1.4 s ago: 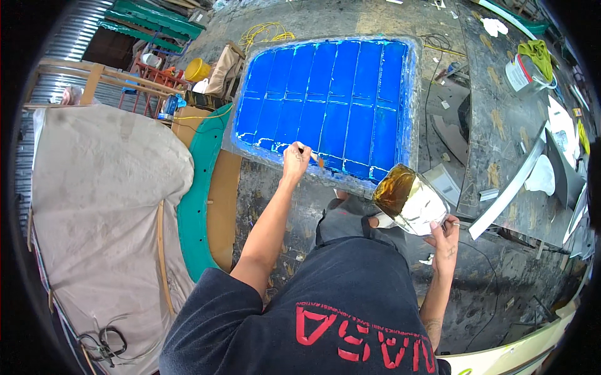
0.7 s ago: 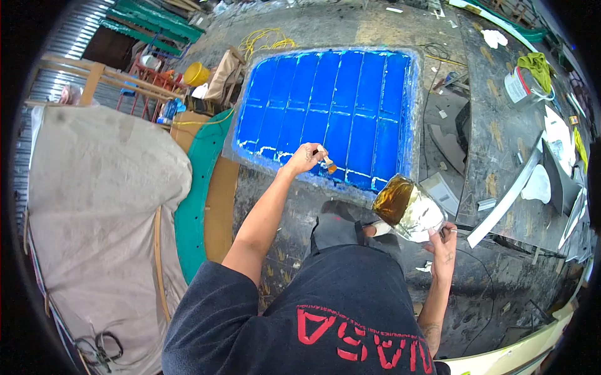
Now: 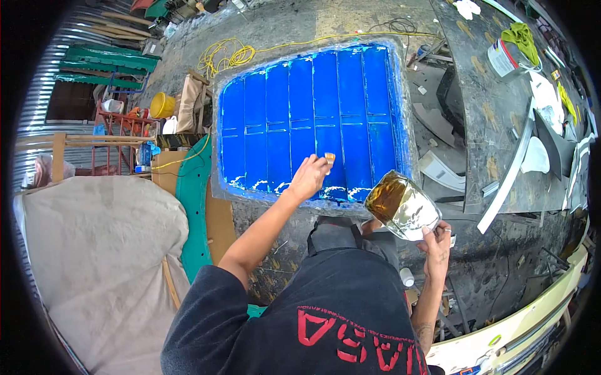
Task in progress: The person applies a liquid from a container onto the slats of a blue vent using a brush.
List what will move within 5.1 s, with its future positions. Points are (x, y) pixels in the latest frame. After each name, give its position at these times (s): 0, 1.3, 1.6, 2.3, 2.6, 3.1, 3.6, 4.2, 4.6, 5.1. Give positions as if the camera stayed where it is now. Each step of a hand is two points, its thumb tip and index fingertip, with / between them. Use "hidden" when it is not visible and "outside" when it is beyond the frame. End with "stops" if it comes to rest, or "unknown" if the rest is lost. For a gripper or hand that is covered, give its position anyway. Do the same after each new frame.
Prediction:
small paintbrush with pale handle: (327, 163) (309, 151) (307, 176) (309, 174) (307, 182) (307, 121) (294, 166) (296, 156) (300, 120) (303, 145)
cut-open metal can of amber liquid: (403, 205) (385, 187) (389, 185) (386, 195) (381, 204) (384, 224) (353, 204) (327, 193) (348, 214) (364, 220)
left hand: (327, 172)/(331, 166) (306, 156)/(310, 149) (304, 174)/(307, 174) (305, 176)/(307, 172) (302, 176)/(306, 176) (307, 122)/(311, 118) (294, 165)/(297, 165) (288, 149)/(295, 150) (300, 119)/(303, 120) (303, 139)/(304, 140)
right hand: (426, 229)/(434, 220) (406, 207)/(419, 202) (413, 204)/(422, 200) (408, 215)/(419, 211) (400, 226)/(415, 218) (397, 250)/(411, 246) (362, 226)/(383, 224) (339, 209)/(358, 209) (358, 239)/(372, 240) (370, 249)/(384, 251)

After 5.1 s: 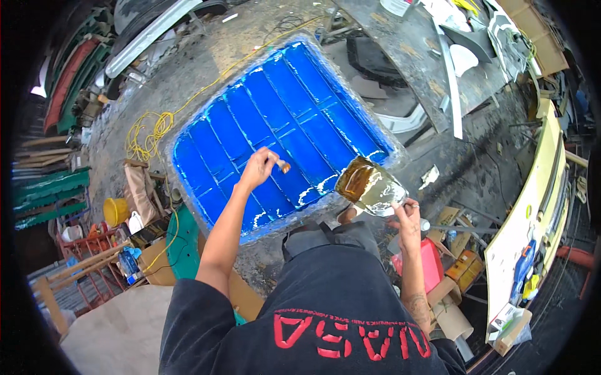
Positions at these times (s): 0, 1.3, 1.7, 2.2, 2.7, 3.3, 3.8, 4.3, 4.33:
small paintbrush with pale handle: (277, 161) (287, 176) (263, 144) (259, 147) (245, 157) (250, 154) (262, 143) (270, 146) (271, 148)
cut-open metal can of amber liquid: (371, 187) (390, 189) (387, 189) (386, 190) (390, 188) (389, 187) (387, 186) (387, 193) (387, 193)
left hand: (274, 157)/(275, 157) (287, 178)/(290, 176) (255, 141)/(256, 143) (250, 146)/(251, 148) (238, 156)/(241, 157) (252, 160)/(252, 153) (261, 147)/(263, 142) (272, 153)/(274, 145) (274, 156)/(276, 148)
right hand: (394, 203)/(403, 200) (415, 207)/(417, 206) (414, 205)/(416, 204) (414, 205)/(415, 205) (416, 204)/(418, 202) (416, 201)/(418, 198) (413, 203)/(416, 200) (412, 211)/(415, 207) (412, 211)/(415, 207)

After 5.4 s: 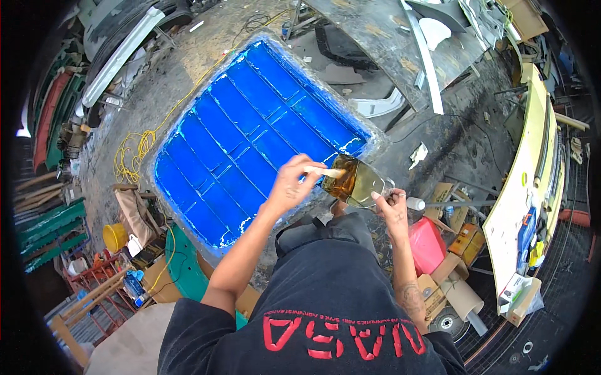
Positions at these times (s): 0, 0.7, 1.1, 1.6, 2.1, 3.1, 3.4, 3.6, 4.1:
small paintbrush with pale handle: (323, 172) (276, 129) (314, 165) (287, 145) (255, 127) (265, 135) (308, 166) (323, 180) (314, 183)
cut-open metal can of amber liquid: (355, 182) (361, 186) (391, 183) (401, 171) (403, 157) (393, 152) (390, 151) (389, 148) (393, 143)
left hand: (320, 172)/(324, 167) (275, 126)/(275, 126) (313, 167)/(317, 168) (289, 152)/(294, 144) (251, 129)/(252, 127) (265, 140)/(264, 136) (310, 180)/(310, 167) (326, 198)/(326, 185) (308, 191)/(308, 187)
right hand: (376, 195)/(389, 191) (380, 201)/(390, 198) (410, 200)/(416, 198) (427, 184)/(428, 181) (430, 168)/(432, 162) (424, 158)/(426, 153) (422, 156)/(423, 151) (419, 153)/(420, 148) (422, 144)/(421, 137)

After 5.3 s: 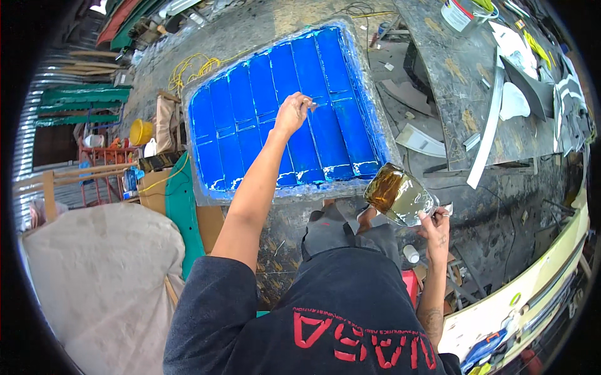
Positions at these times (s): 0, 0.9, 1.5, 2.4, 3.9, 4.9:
small paintbrush with pale handle: (307, 104) (339, 164) (330, 153) (337, 173) (329, 164) (326, 126)
cut-open metal can of amber liquid: (400, 195) (367, 187) (395, 202) (419, 197) (422, 192) (403, 179)
left hand: (308, 101)/(310, 102) (333, 159)/(338, 160) (325, 163)/(333, 156) (332, 181)/(341, 172) (321, 157)/(322, 157) (321, 124)/(324, 122)
right hand: (422, 213)/(432, 208) (381, 203)/(401, 201) (411, 222)/(421, 223) (439, 213)/(446, 208) (445, 209)/(450, 203) (427, 199)/(435, 197)

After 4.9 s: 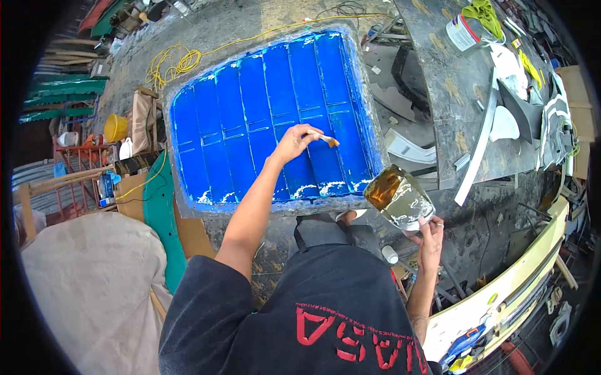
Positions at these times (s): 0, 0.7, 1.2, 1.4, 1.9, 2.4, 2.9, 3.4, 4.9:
small paintbrush with pale handle: (323, 138) (340, 169) (326, 141) (337, 181) (328, 135) (328, 162) (325, 142) (322, 139) (304, 103)
cut-open metal can of amber liquid: (399, 198) (374, 194) (396, 208) (404, 206) (409, 211) (407, 204) (411, 206) (408, 204) (405, 208)
left hand: (318, 136)/(320, 133) (334, 168)/(339, 164) (322, 147)/(326, 139) (332, 191)/(339, 179) (322, 131)/(326, 131) (325, 171)/(331, 163) (318, 135)/(323, 137) (320, 147)/(326, 141) (299, 96)/(298, 100)
right hand: (421, 219)/(427, 215) (391, 208)/(405, 206) (416, 227)/(423, 225) (422, 225)/(430, 223) (430, 230)/(433, 228) (430, 223)/(432, 219) (435, 227)/(436, 223) (431, 226)/(434, 223) (428, 230)/(429, 227)

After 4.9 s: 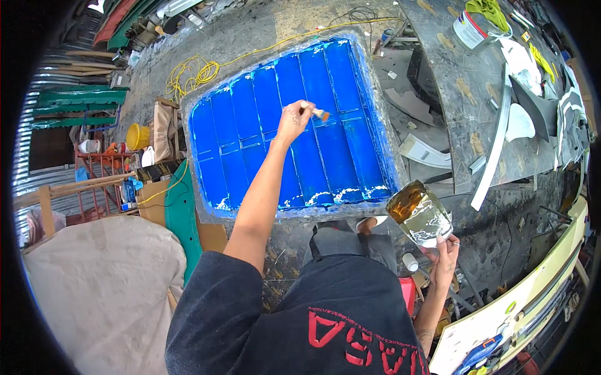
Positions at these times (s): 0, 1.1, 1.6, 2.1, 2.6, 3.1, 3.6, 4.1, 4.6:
small paintbrush with pale handle: (316, 112) (300, 124) (305, 126) (320, 119) (300, 123) (305, 139) (304, 130) (334, 145) (398, 205)
cut-open metal can of amber liquid: (419, 214) (415, 210) (415, 208) (414, 207) (414, 206) (414, 205) (412, 201) (417, 204) (414, 211)
left hand: (310, 105)/(310, 109) (291, 121)/(294, 122) (296, 123)/(299, 125) (318, 117)/(321, 115) (297, 121)/(300, 118) (304, 144)/(308, 139) (303, 135)/(304, 130) (335, 152)/(338, 145) (396, 208)/(399, 203)
right hand: (442, 236)/(444, 233) (436, 234)/(442, 231) (439, 231)/(442, 227) (438, 230)/(442, 226) (437, 229)/(443, 226) (438, 228)/(442, 224) (436, 223)/(443, 218) (439, 228)/(445, 222) (428, 228)/(443, 220)

